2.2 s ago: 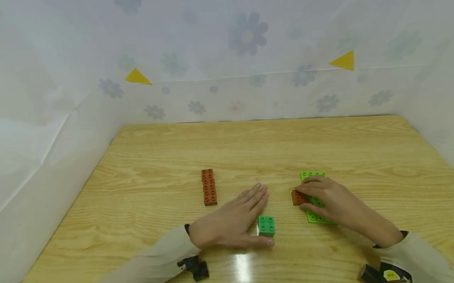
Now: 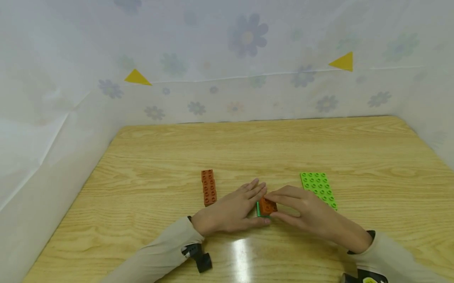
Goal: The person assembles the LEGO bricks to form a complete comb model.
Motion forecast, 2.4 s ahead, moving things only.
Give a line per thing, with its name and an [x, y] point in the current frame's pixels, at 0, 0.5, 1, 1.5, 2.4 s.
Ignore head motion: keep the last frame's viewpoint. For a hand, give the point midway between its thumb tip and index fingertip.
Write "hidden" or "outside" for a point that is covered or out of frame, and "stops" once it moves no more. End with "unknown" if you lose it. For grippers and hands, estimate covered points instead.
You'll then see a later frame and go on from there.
right hand: [270, 208] [267, 209] [267, 209] [265, 209] [321, 216]

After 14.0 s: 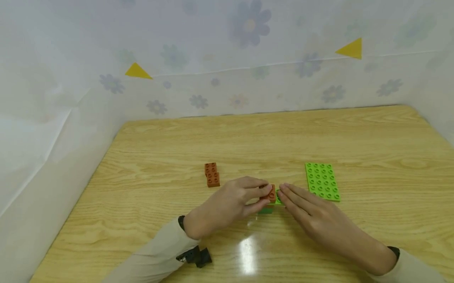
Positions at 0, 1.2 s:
right hand: [289, 203] [278, 202]

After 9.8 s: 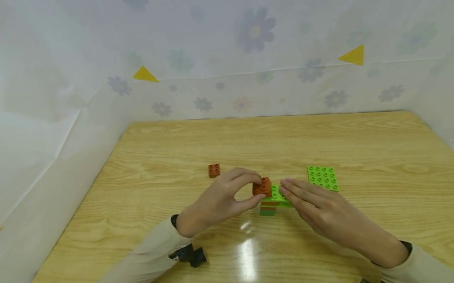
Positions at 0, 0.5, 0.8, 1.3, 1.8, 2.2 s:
right hand: [289, 199] [290, 200] [289, 200] [290, 199] [285, 192] [274, 189]

